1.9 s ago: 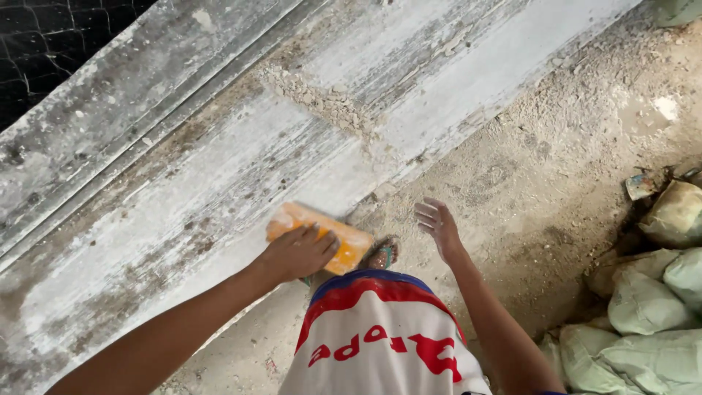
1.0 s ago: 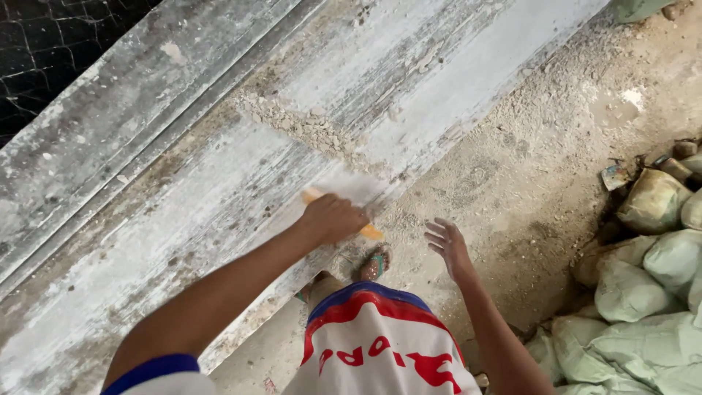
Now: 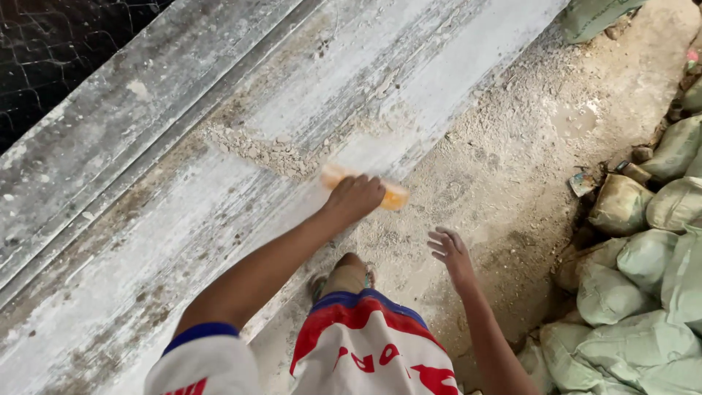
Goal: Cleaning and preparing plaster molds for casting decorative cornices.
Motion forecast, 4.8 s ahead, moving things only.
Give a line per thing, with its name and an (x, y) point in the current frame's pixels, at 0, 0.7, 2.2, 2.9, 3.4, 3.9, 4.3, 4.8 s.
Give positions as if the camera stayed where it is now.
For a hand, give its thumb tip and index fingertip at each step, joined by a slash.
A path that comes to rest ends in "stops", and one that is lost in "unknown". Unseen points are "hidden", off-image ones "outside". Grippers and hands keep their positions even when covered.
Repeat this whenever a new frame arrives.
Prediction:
orange plastic scraper: (364, 187) (418, 132) (325, 156) (253, 164) (209, 180) (356, 62) (299, 161) (361, 98)
pile of plaster crumbs: (263, 150) (263, 150) (263, 150) (263, 150) (263, 150) (380, 78) (379, 73) (394, 66)
left hand: (371, 195)/(372, 191) (435, 133)/(432, 135) (309, 152)/(286, 151) (244, 160)/(224, 156) (203, 168)/(183, 166) (348, 52)/(333, 36) (292, 149)/(281, 144) (355, 93)/(334, 82)
right hand: (445, 234)/(437, 228) (454, 166)/(448, 166) (424, 82)/(423, 60) (422, 87)/(419, 65) (417, 79)/(417, 63) (420, 78)/(418, 63) (415, 76)/(417, 62) (438, 69)/(438, 55)

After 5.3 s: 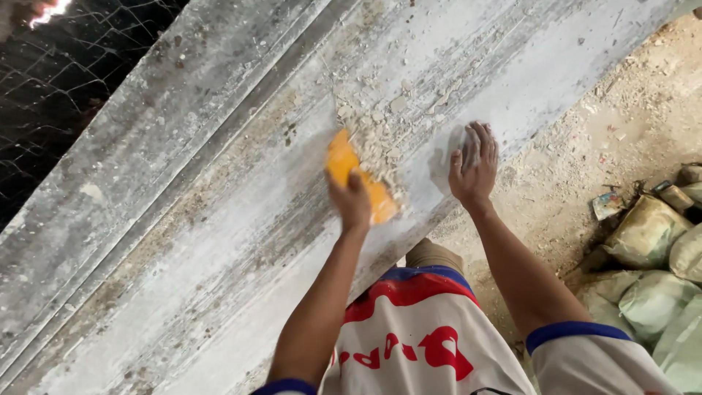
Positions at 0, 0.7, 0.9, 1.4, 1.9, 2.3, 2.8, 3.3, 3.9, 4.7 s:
orange plastic scraper: (361, 178) (295, 154) (392, 58) (332, 194) (391, 158) (433, 100) (357, 122) outside (408, 249) (479, 172)
pile of plaster crumbs: (378, 137) (437, 88) (444, 75) (444, 60) (444, 60) (457, 58) outside outside outside outside
left hand: (351, 173)/(322, 169) (284, 149)/(265, 138) (378, 51)/(354, 38) (325, 182)/(312, 172) (381, 151)/(360, 144) (429, 92)/(398, 93) (353, 110)/(332, 101) outside (400, 250)/(384, 246) (491, 189)/(502, 177)
right hand: (456, 149)/(468, 126) (461, 140)/(474, 118) (463, 135)/(474, 113) (465, 137)/(477, 112) (545, 75)/(555, 41) (558, 46)/(563, 11) (567, 40)/(572, 6) (573, 36)/(577, 3) (571, 35)/(572, 5) (673, 47)/(671, 38)

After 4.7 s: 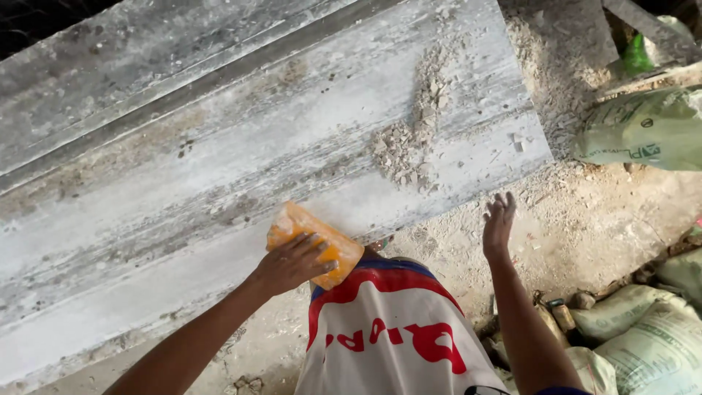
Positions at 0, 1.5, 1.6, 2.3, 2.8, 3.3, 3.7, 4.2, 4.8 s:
orange plastic scraper: (315, 244) (409, 186) (316, 189) (496, 102) (386, 128) (503, 80) (495, 115) (500, 113) (415, 100)
pile of plaster crumbs: (411, 132) (411, 132) (411, 132) (471, 59) (470, 61) hidden hidden hidden hidden
left hand: (318, 262)/(333, 254) (400, 206)/(421, 193) (312, 206)/(334, 195) (506, 116)/(503, 117) (387, 142)/(400, 137) (503, 91)/(509, 87) (494, 130)/(507, 119) (510, 123)/(516, 116) (405, 116)/(424, 106)
right hand: (502, 198)/(514, 189) (499, 186)/(515, 174) (500, 155)/(522, 142) (500, 159)/(510, 151) (494, 152)/(514, 133) (497, 151)/(518, 133) (492, 146)/(514, 131) (489, 150)/(509, 137) (494, 145)/(517, 122)

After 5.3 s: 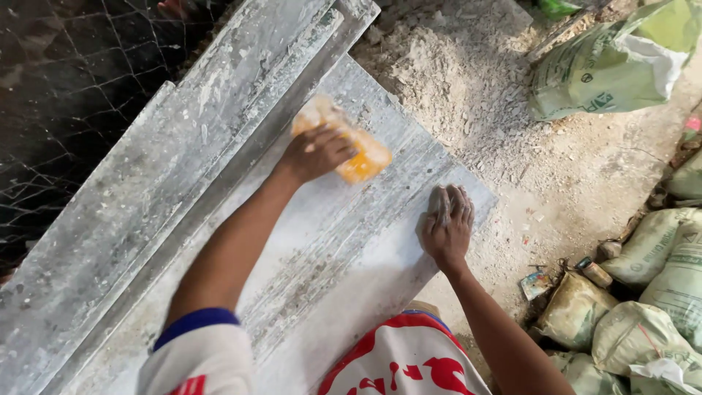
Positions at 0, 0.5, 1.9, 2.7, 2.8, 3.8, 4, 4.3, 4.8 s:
orange plastic scraper: (341, 138) (366, 173) (474, 161) (428, 159) (410, 128) outside outside outside outside
left hand: (342, 155)/(351, 151) (372, 181)/(382, 169) (461, 179)/(460, 157) (426, 169)/(442, 142) (419, 155)/(429, 133) outside outside outside outside
right hand: (434, 215)/(443, 186) (436, 214)/(444, 187) (422, 216)/(439, 193) (422, 212)/(435, 188) (421, 211)/(434, 187) (401, 230)/(395, 215) (316, 306)/(311, 293) outside outside

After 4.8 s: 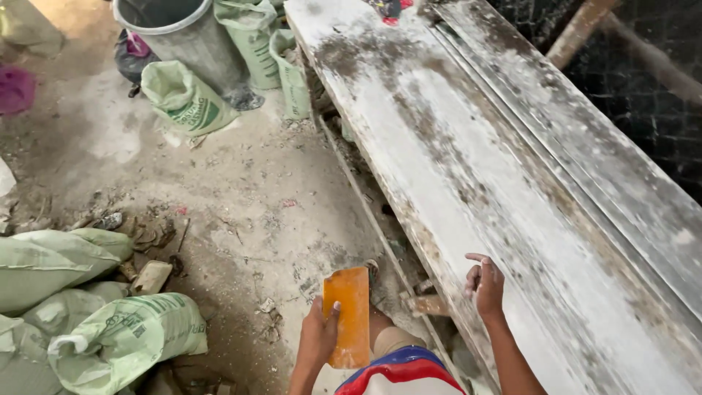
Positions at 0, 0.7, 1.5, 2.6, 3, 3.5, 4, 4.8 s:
orange plastic scraper: (347, 316) (354, 111) (334, 0) outside outside stops
long brown cornice mold with gray back: (614, 170) (614, 170) (614, 170) (614, 170) (614, 170) (614, 170) (565, 198) (539, 214)
left hand: (337, 304)/(329, 303) (342, 100)/(337, 102) outside/(324, 0) outside outside (484, 40)/(500, 29) (488, 44)/(506, 26) (440, 46)/(447, 42)
right hand: (487, 258)/(467, 257) (406, 81)/(385, 85) (372, 24)/(384, 18) (370, 3)/(383, 4) (407, 45)/(420, 44) (437, 93)/(453, 95) (435, 87)/(452, 90) (602, 234)/(593, 255)

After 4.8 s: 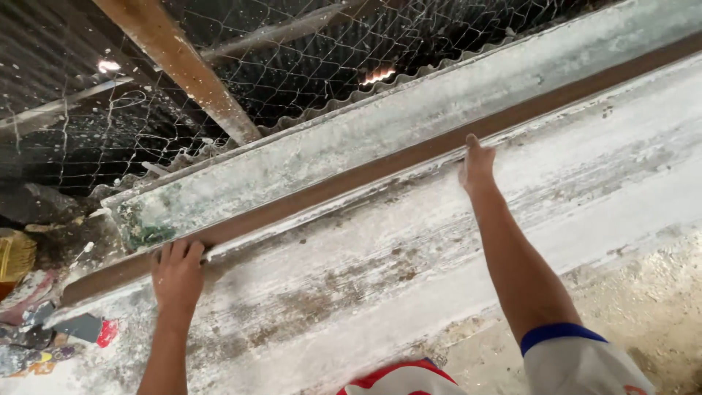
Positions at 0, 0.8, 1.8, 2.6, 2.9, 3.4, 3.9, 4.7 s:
long brown cornice mold with gray back: (406, 159) (411, 209) (405, 213) (391, 223) (389, 221) (394, 207) stops
long green cornice mold with whitish back: (395, 123) (395, 123) (395, 123) (395, 123) (395, 123) (356, 131) (358, 134) (390, 207)
left hand: (201, 258)/(198, 249) (230, 333)/(225, 323) (262, 320)/(265, 290) (265, 327)/(270, 293) (268, 305)/(268, 273) (287, 193)/(261, 151) (280, 195)/(250, 164) (293, 270)/(295, 271)
right hand: (469, 128)/(475, 135) (472, 201)/(482, 207) (484, 204)/(475, 223) (487, 206)/(480, 225) (487, 207)/(484, 229) (443, 185)/(455, 189) (392, 132)/(400, 109) (439, 213)/(440, 199)

